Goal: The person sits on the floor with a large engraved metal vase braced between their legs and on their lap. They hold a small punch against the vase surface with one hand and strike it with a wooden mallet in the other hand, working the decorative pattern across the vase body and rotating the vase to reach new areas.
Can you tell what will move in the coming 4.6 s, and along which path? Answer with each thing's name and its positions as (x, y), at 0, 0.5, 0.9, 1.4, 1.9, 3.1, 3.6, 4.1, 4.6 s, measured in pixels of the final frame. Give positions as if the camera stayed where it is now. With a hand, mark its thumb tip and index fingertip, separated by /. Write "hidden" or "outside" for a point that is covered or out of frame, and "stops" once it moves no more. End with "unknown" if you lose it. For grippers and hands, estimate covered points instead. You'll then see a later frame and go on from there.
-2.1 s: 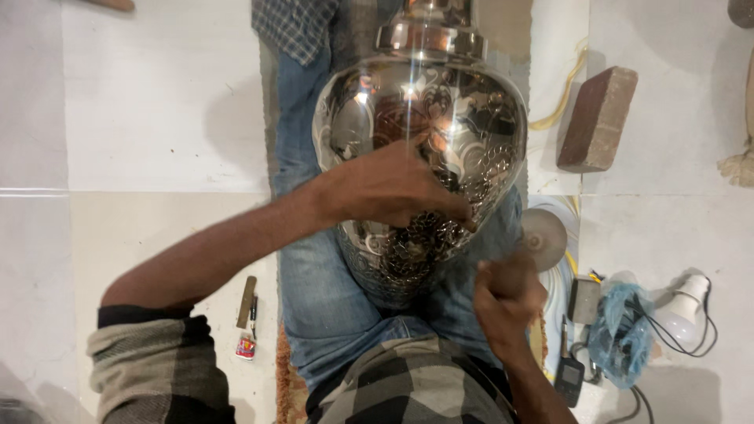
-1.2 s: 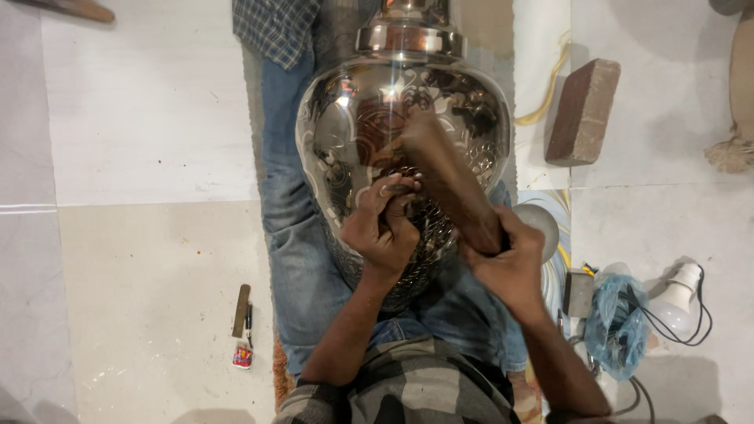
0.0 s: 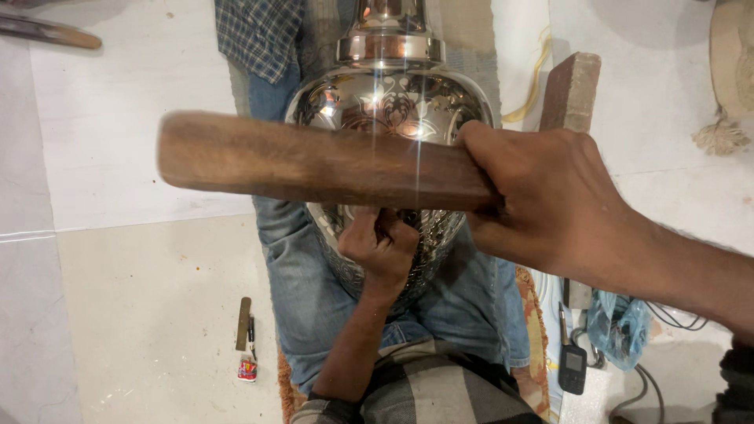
wooden mallet stick: (359, 165) (407, 193) (423, 195) (483, 149) (527, 240) (505, 269) (529, 256) (515, 264) (538, 240)
small metal punch: hidden hidden hidden (435, 183) (462, 208) (459, 224) (471, 217) (466, 222) (485, 187)
left hand: (386, 217)/(383, 192) (382, 216)/(383, 199) (389, 213)/(393, 202) (399, 202)/(429, 178) (418, 197)/(466, 203) (446, 214)/(460, 221) (455, 200)/(474, 217) (453, 211)/(456, 217) (457, 182)/(474, 183)
right hand: (477, 210)/(483, 182) (485, 205)/(474, 175) (473, 205)/(480, 180) (510, 222)/(517, 199) (494, 257)/(505, 255) (474, 263)/(485, 263) (486, 236)/(500, 238) (482, 235)/(483, 245) (473, 247)/(483, 247)

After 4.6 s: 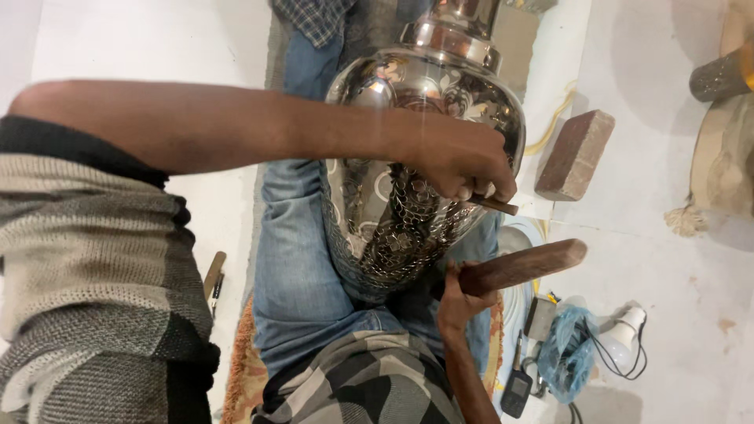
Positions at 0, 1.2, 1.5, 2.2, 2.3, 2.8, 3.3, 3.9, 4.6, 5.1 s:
wooden mallet stick: (515, 269) (551, 261) (518, 235) (486, 211) (458, 192) (444, 193) (405, 176) (438, 180) (474, 177) (474, 215)
small metal punch: (491, 204) (475, 205) (476, 205) (423, 189) (416, 192) hidden hidden hidden (409, 170) (444, 191)
left hand: (466, 193)/(482, 197) (430, 187)/(479, 196) (421, 182)/(479, 193) (400, 191)/(409, 176) (395, 192)/(407, 176) (392, 205)/(396, 198) (399, 211)/(398, 188) (394, 196)/(415, 185) (402, 178)/(410, 164) (398, 186)/(442, 182)
right hand: (453, 261)/(462, 262) (478, 262)/(491, 261) (488, 267)/(503, 266) (457, 254)/(476, 240) (466, 244)/(485, 223) (491, 215)/(491, 183) (500, 227)/(505, 202) (511, 237)/(522, 209) (460, 231)/(475, 217) (452, 263)/(468, 258)

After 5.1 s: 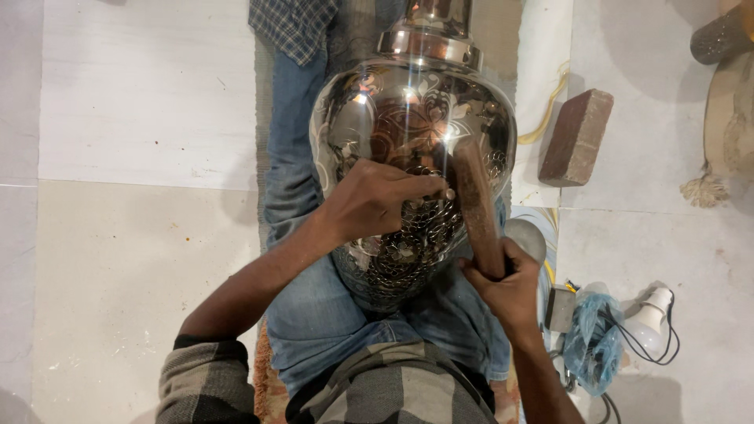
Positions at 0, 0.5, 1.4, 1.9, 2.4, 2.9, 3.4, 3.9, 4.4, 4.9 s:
wooden mallet stick: (478, 212) (472, 189) (495, 245) (493, 255) (481, 248) (482, 247) (513, 266) (482, 233) (598, 192) (650, 227)
small metal punch: (443, 192) (447, 199) (455, 211) (458, 218) (447, 177) (468, 210) (472, 209) (454, 176) stops
left hand: (397, 192)/(440, 184) (406, 200)/(443, 187) (417, 191)/(460, 208) (416, 194)/(463, 206) (441, 180)/(467, 158) (427, 180)/(479, 203) (427, 186)/(480, 203) (406, 184)/(445, 162) (414, 177)/(454, 166) (409, 178)/(453, 164)
right hand: (462, 263)/(478, 256) (519, 236)/(527, 219) (484, 271)/(497, 267) (487, 271)/(497, 271) (461, 285)/(472, 276) (453, 279)/(465, 278) (489, 266)/(499, 269) (482, 269)/(494, 261) (562, 209)/(571, 211) (548, 234)/(568, 236)

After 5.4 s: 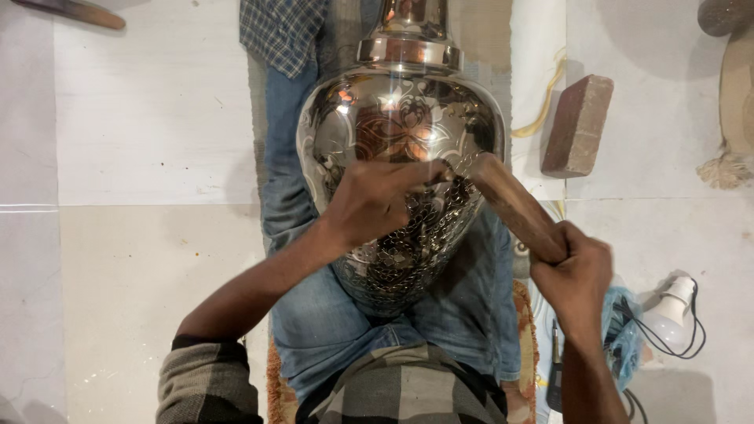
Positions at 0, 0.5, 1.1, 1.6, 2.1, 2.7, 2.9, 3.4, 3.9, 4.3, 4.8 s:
wooden mallet stick: (521, 212) (662, 172) (525, 224) (532, 167) (516, 143) (415, 147) (449, 161) (501, 142) (532, 243) (523, 228) (515, 234)
small metal punch: (448, 174) (448, 182) (405, 171) (419, 176) (402, 175) (395, 189) hidden hidden hidden hidden hidden
left hand: (403, 182)/(443, 163) (408, 191)/(439, 173) (404, 182)/(409, 170) (403, 182)/(425, 155) (389, 184)/(388, 160) (390, 202)/(388, 175) (390, 198)/(397, 183) (383, 195)/(381, 165) (393, 415)/(415, 391) outside (289, 123)/(290, 106)
right hand: (538, 254)/(546, 244) (549, 199)/(562, 206) (494, 261)/(508, 252) (615, 212)/(614, 183) (606, 180)/(617, 162) (522, 186)/(529, 155) (526, 183)/(529, 154) (570, 172)/(589, 143) (499, 252)/(503, 246) (496, 246)/(498, 245) (493, 232)/(496, 232)

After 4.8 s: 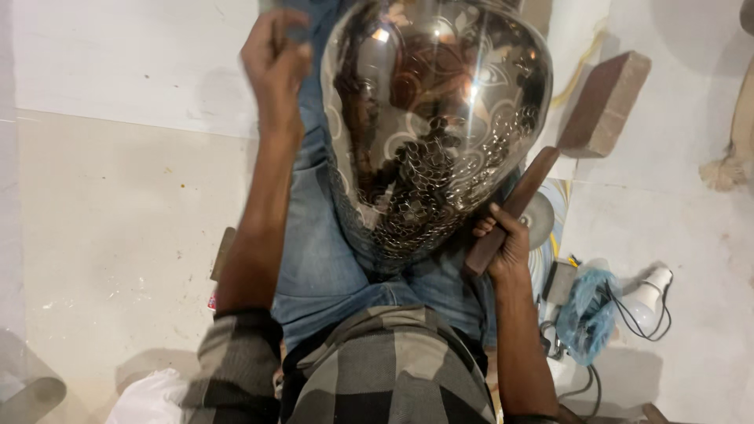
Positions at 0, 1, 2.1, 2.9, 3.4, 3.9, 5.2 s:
wooden mallet stick: (512, 210) (502, 198) (508, 205) (496, 192) (494, 203) (499, 202) (487, 239)
left hand: (304, 51)/(306, 31) outside outside outside outside (303, 42)/(315, 23) (464, 146)/(482, 123)
right hand: (492, 205)/(494, 205) (472, 204)/(475, 203) (458, 224)/(471, 214) (461, 200)/(467, 193) (466, 200)/(461, 205) (465, 207)/(464, 211) (426, 258)/(436, 251)

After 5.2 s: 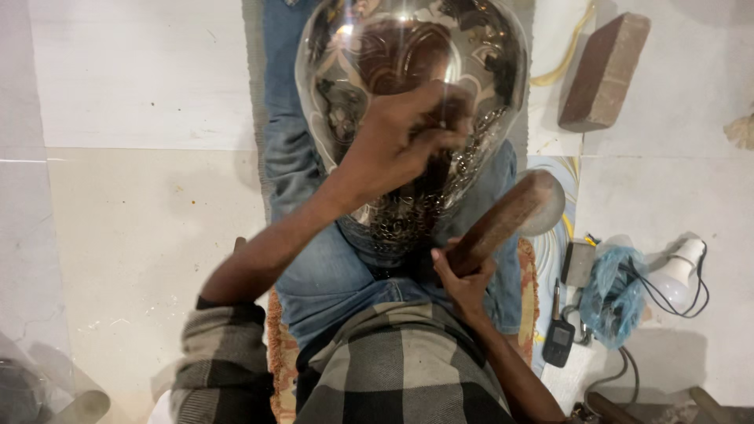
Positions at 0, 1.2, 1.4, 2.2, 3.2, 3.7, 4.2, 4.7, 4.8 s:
wooden mallet stick: (497, 226) (539, 234) (515, 212) (504, 183) (485, 194) (478, 218) (549, 194) (499, 120) (447, 112)
small metal punch: (452, 127) (469, 175) (467, 175) (465, 176) (465, 179) (455, 184) (463, 163) (445, 136) hidden
left hand: (453, 132)/(467, 106) (444, 163)/(485, 170) (442, 159)/(483, 168) (421, 154)/(470, 169) (435, 159)/(476, 173) (434, 165)/(468, 185) (405, 148)/(462, 157) (409, 157)/(428, 137) (394, 161)/(418, 130)
right hand: (436, 251)/(447, 243) (462, 249)/(476, 247) (459, 242)/(472, 238) (464, 228)/(482, 212) (428, 226)/(445, 220) (436, 220)/(448, 229) (481, 223)/(494, 231) (525, 198)/(541, 171) (524, 197)/(538, 167)

